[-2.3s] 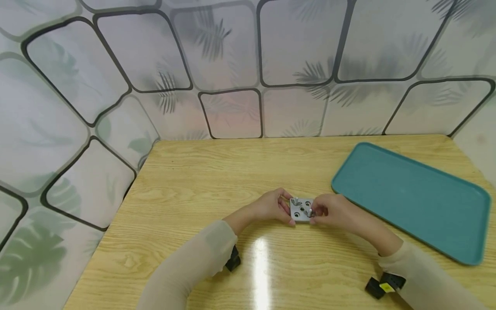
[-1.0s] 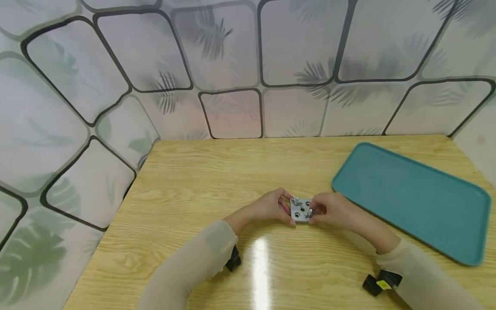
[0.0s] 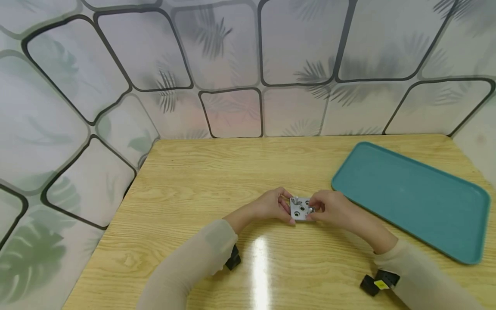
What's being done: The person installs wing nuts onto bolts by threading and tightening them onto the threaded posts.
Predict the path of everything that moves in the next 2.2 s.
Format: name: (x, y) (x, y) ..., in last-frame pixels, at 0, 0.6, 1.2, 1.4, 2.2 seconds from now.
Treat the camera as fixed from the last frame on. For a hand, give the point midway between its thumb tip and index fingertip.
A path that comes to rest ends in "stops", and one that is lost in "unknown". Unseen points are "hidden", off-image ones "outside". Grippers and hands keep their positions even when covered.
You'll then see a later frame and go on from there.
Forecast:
right hand: (308, 212) (312, 222) (309, 213) (309, 213) (312, 219)

